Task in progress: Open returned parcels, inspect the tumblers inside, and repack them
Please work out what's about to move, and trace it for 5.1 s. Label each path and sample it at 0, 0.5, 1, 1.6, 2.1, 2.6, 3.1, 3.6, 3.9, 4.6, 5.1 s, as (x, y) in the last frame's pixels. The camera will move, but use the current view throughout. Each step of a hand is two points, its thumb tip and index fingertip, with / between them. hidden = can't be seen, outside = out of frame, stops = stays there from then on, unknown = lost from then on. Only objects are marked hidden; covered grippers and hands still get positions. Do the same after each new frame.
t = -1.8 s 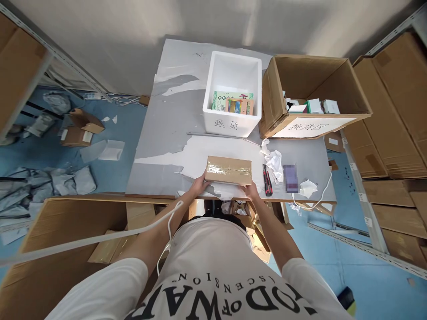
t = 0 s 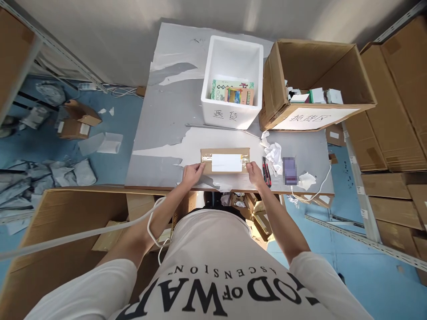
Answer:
red and black utility knife: (266, 172) (266, 172) (266, 172) (266, 172) (266, 172) (266, 172) (245, 165) (220, 157) (229, 160) (262, 169) (260, 174)
right hand: (247, 164)/(247, 169) (248, 165)/(246, 170) (240, 173)/(241, 168) (244, 166)/(244, 171) (240, 177)/(241, 172) (246, 164)/(245, 169) unknown

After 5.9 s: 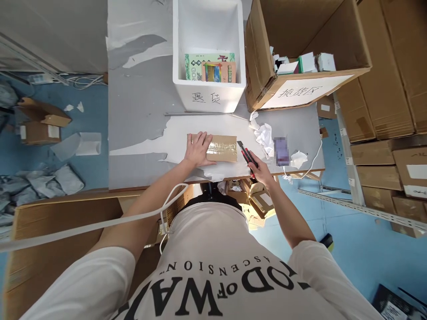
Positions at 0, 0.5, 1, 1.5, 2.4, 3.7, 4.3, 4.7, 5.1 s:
small brown cardboard parcel: (213, 148) (213, 148) (214, 149) (212, 150) (213, 146) (204, 145) stops
red and black utility knife: (249, 158) (249, 163) (258, 169) (240, 159) (232, 121) (229, 132) (235, 153) (232, 154) (237, 157)
left hand: (217, 162)/(212, 136) (217, 162)/(212, 136) (217, 164)/(213, 136) (188, 139)/(190, 136) (195, 163)/(195, 157) (185, 155)/(174, 145) unknown
right hand: (249, 163)/(250, 151) (251, 168)/(248, 156) (256, 175)/(256, 164) (241, 158)/(242, 159) (233, 128)/(234, 126) (234, 135)/(235, 134) (238, 159)/(242, 146) (237, 160)/(240, 147) (243, 164)/(241, 150)

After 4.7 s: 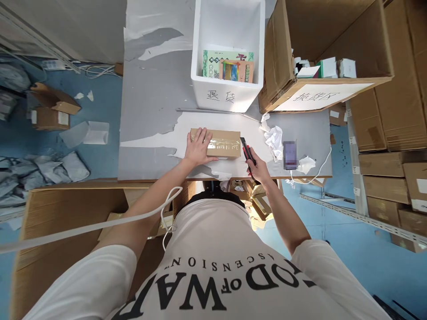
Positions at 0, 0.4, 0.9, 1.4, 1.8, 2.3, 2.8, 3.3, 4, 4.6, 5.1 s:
red and black utility knife: (248, 155) (253, 158) (262, 158) (246, 158) (248, 168) stops
green and white product box: hidden hidden hidden hidden (199, 153) (199, 153) (199, 153) (199, 153) (199, 153) (212, 143) (217, 148)
left hand: (219, 158)/(211, 133) (221, 159)/(210, 135) (218, 158)/(211, 136) (207, 161)/(216, 154) (206, 161)/(215, 154) (200, 161)/(201, 136) (190, 154)/(200, 137) (215, 155)/(213, 154) (211, 163)/(193, 136) (213, 147)/(219, 140) (214, 143)/(215, 134)
right hand: (248, 161)/(251, 148) (253, 165)/(251, 151) (263, 166)/(267, 156) (243, 150)/(248, 138) (223, 128)/(227, 127) (221, 156)/(217, 144) (224, 169)/(219, 159) (228, 149)/(227, 152) (235, 154)/(241, 137) (227, 144)/(222, 142) (230, 146)/(228, 137)

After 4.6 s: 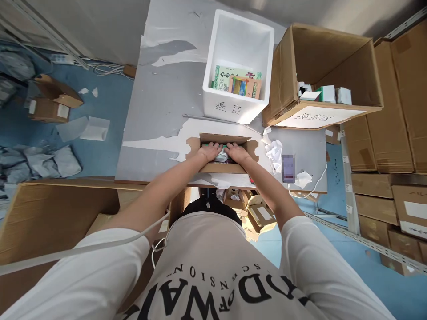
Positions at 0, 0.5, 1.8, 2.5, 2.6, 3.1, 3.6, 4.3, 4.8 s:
small brown cardboard parcel: (222, 154) (222, 154) (223, 150) (224, 151) (221, 147) (220, 128) stops
green and white product box: (222, 154) (228, 158) (210, 153) (210, 146) (224, 144) (239, 180) (233, 175) stops
crumpled white packing paper: (222, 156) (225, 152) hidden (206, 152) (206, 152) (214, 135) stops
left hand: (216, 155)/(222, 149) (218, 152)/(219, 143) (208, 170)/(206, 157) (205, 164)/(210, 161) (206, 159)/(211, 155) (203, 144)/(210, 133) (226, 171)/(226, 156) (223, 164)/(227, 163) (221, 170)/(226, 175)
right hand: (229, 153)/(225, 151) (233, 156)/(232, 147) (219, 155)/(210, 147) (215, 152)/(211, 143) (227, 144)/(225, 133) (235, 178)/(238, 170) (232, 171)/(234, 163) (239, 178)/(231, 178) (237, 171)/(232, 164)

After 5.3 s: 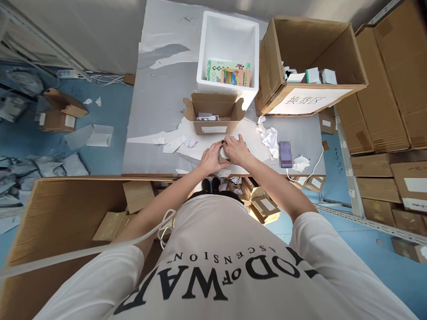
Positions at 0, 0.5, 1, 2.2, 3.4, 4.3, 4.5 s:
cream white tumbler: (224, 153) (232, 142) (243, 122) (236, 137) (239, 126) (242, 130) (242, 126)
left hand: (228, 166)/(224, 146) (229, 160)/(223, 141) (231, 149)/(223, 130) (236, 163)/(224, 138) (216, 148)/(235, 153) (243, 162)/(222, 150) (232, 156)/(229, 146)
right hand: (228, 161)/(222, 148) (237, 152)/(231, 132) (262, 136)/(270, 122) (236, 113)/(244, 105) (253, 89)/(250, 93) (253, 100)/(253, 97) (256, 99)/(256, 94)

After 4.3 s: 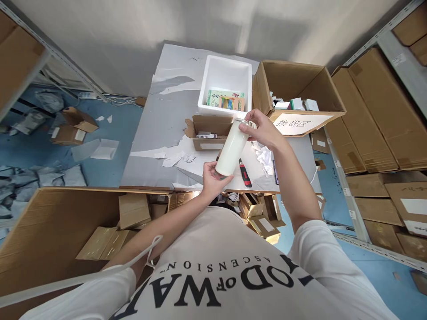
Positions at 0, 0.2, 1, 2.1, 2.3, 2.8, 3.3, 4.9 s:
cream white tumbler: (233, 148) (233, 144) hidden (220, 168) (219, 168) hidden hidden hidden
left hand: (234, 176)/(216, 164) (224, 170)/(222, 162) (220, 175)/(208, 152) (222, 182)/(218, 161) (222, 180)/(218, 160) (221, 187)/(220, 168) (219, 169)/(215, 161) (194, 164)/(192, 164)

